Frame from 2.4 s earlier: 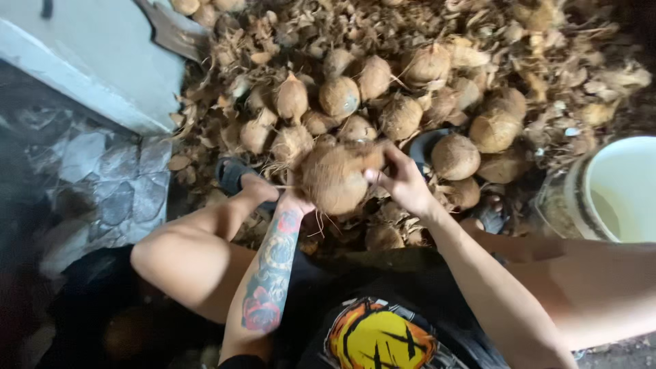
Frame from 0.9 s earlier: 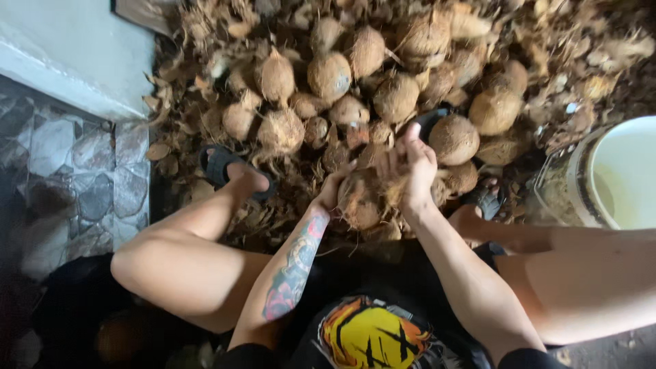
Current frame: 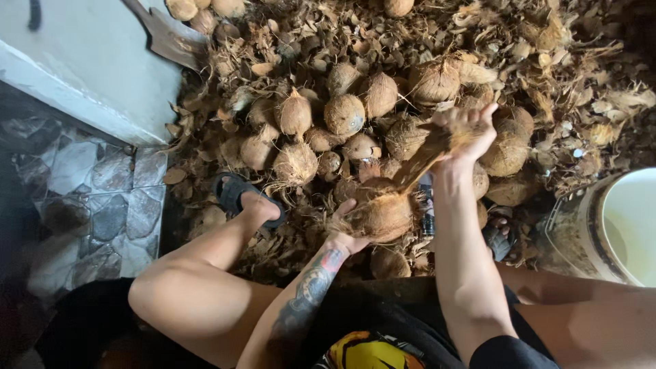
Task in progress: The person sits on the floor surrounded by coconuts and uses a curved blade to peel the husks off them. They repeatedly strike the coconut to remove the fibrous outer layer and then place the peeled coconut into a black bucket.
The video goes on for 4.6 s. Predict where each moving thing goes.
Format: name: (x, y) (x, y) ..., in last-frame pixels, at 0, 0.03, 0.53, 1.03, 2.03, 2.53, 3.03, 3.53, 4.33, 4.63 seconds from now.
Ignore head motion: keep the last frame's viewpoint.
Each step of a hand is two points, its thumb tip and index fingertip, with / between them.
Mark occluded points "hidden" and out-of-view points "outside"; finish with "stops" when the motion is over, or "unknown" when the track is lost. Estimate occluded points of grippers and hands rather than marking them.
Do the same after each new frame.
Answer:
brown coconut with white chipped spots: (382, 210) (384, 211) (363, 210) (358, 199) (346, 201) (341, 210) (340, 209) (339, 207) (342, 215) (347, 209)
curved blade with black handle: (426, 200) (426, 200) (426, 200) (426, 200) (426, 200) (436, 167) (419, 185) (380, 205) (386, 204) (415, 172)
strip of fibrous coconut husk: (443, 146) (445, 142) (380, 192) (447, 162) (489, 128) hidden hidden hidden hidden hidden
left hand: (355, 200)/(375, 199) (354, 198)/(376, 201) (361, 190)/(362, 202) (333, 192)/(353, 192) (327, 197)/(343, 196) (318, 195)/(338, 196) (322, 197)/(339, 198) (328, 201)/(341, 199) (324, 198)/(330, 198) (327, 192)/(344, 195)
right hand: (501, 108)/(474, 122) (516, 107)/(490, 116) (385, 217)/(391, 188) (466, 142)/(464, 146) (479, 159)/(480, 165) (416, 209)/(430, 211) (390, 260)/(394, 268) (382, 283)/(385, 284) (383, 276)/(390, 273) (387, 257)/(398, 273)

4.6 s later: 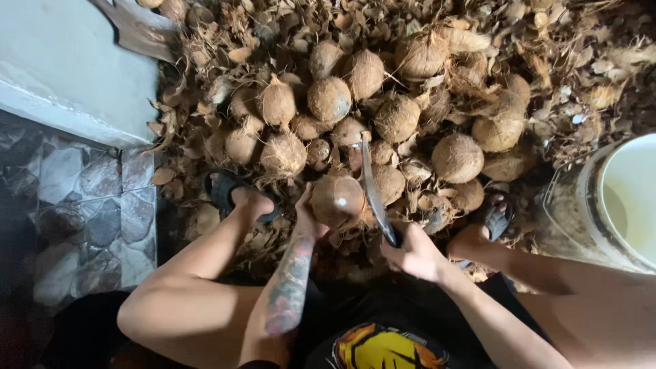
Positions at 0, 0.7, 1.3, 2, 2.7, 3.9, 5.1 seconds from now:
brown coconut with white chipped spots: (337, 201) (328, 206) (335, 211) (329, 205) (326, 197) (322, 206) (322, 199)
curved blade with black handle: (375, 197) (405, 234) (408, 233) (452, 319) (367, 221) (373, 225) (356, 215)
left hand: (314, 185)/(333, 186) (301, 191)/(328, 187) (319, 192)/(330, 193) (322, 202)/(320, 191) (312, 197)/(320, 186) (304, 192)/(311, 192) (304, 191)/(313, 193)
right hand: (377, 253)/(389, 268) (392, 270)/(396, 275) (386, 266)/(391, 278) (388, 267)/(389, 280) (379, 270)/(381, 274) (383, 275)/(392, 282) (373, 270)/(384, 279)

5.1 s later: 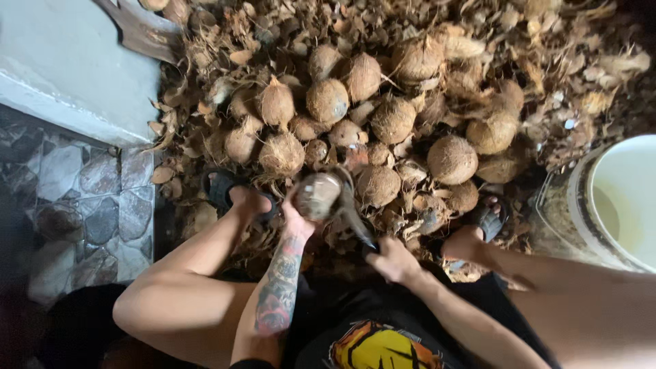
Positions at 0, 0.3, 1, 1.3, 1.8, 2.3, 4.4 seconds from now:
brown coconut with white chipped spots: (318, 197) (331, 196) (318, 195) (327, 203) (331, 200) (330, 192) (320, 195)
curved blade with black handle: (352, 212) (415, 233) (491, 255) (380, 224) (482, 298) (381, 211) (360, 213)
left hand: (300, 188)/(310, 190) (310, 179)/(326, 185) (296, 181)/(323, 184) (299, 183)/(335, 185) (314, 183)/(330, 190) (301, 185)/(328, 179) (307, 179)/(318, 187)
right hand: (369, 265)/(379, 274) (374, 267)/(381, 275) (398, 257)/(399, 268) (400, 262)/(406, 272) (392, 257)/(391, 266) (379, 273)/(382, 270) (374, 261)/(380, 267)

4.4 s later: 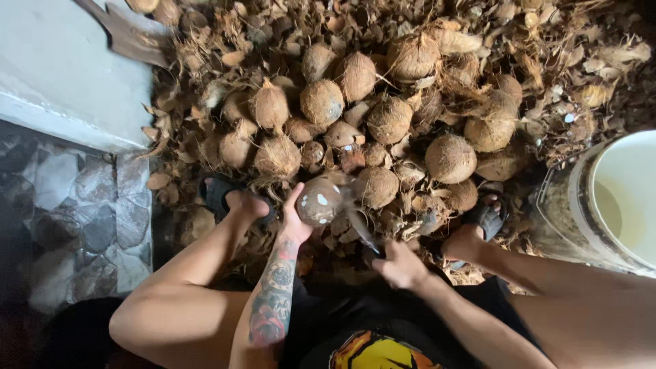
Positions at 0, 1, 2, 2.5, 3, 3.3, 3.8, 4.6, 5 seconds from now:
brown coconut with white chipped spots: (319, 202) (334, 217) (316, 202) (251, 177) outside outside (93, 356) (78, 365) hidden
curved blade with black handle: (359, 221) (486, 289) (411, 140) (416, 144) stops
left hand: (305, 187)/(316, 193) (324, 200)/(330, 199) (294, 193)/(306, 190) (218, 176)/(231, 165) outside outside outside outside outside/(72, 360)
right hand: (373, 271)/(380, 276) (391, 271)/(392, 281) (398, 173)/(415, 171) (379, 155)/(383, 147) outside (38, 358)/(32, 338) (117, 338)/(107, 319) (51, 332)/(34, 318) (186, 84)/(175, 61)

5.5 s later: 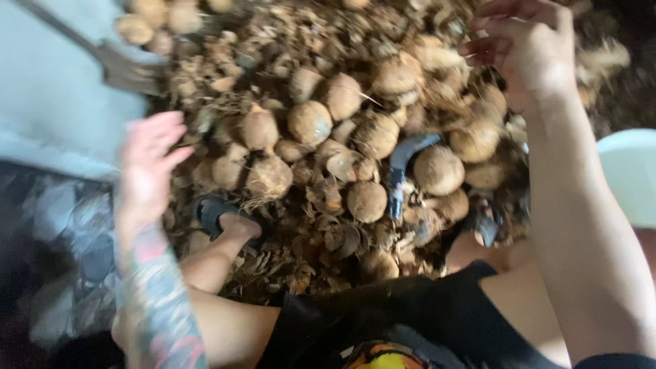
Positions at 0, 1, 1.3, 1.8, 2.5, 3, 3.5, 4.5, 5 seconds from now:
curved blade with black handle: (400, 164) (399, 168) (400, 171) (397, 200) (373, 234) (366, 233) (367, 242) (357, 247) (384, 262)
round brown coconut: (367, 201) (368, 196) (349, 176) (338, 193) (320, 209) (324, 208) (326, 213) (330, 223) (328, 210)
left hand: (144, 138)/(172, 123) (377, 223)/(368, 185) (352, 186)/(335, 164) (312, 171)/(336, 174) (299, 202)/(319, 200) (313, 225)/(311, 197) (314, 206)/(325, 197) (324, 220)/(322, 203) (307, 202)/(318, 196)
right hand: (480, 22)/(474, 23) (388, 201)/(398, 201) (402, 201)/(405, 201) (388, 241)/(388, 243) (367, 283)/(375, 294) (377, 291)/(382, 295) (373, 297)/(377, 301) (368, 293)/(373, 298) (377, 281)/(384, 301)

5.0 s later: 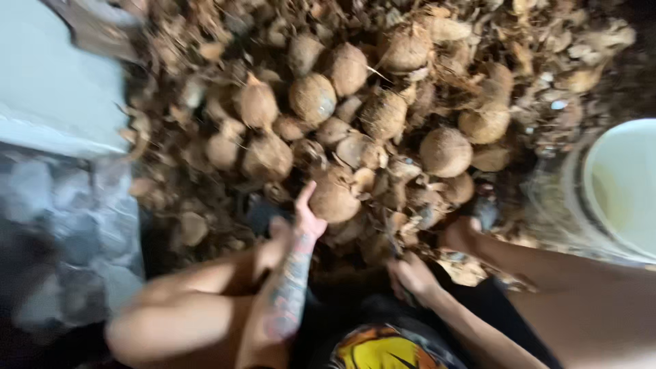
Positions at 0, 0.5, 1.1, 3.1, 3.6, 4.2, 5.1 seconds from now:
curved blade with black handle: (395, 251) (379, 239) (391, 233) (389, 241) (430, 314) (434, 264) (400, 238)
left hand: (313, 186)/(324, 179) (312, 183)/(320, 177) (313, 179)/(322, 171) (307, 183)/(327, 179) (312, 179)/(332, 182) (296, 187)/(317, 184) (295, 189)/(311, 182)
right hand: (386, 270)/(393, 289) (374, 273)/(386, 290) (385, 267)/(391, 283) (381, 273)/(380, 278) (382, 282)/(392, 293) (390, 281)/(388, 286) (390, 283)/(395, 304)

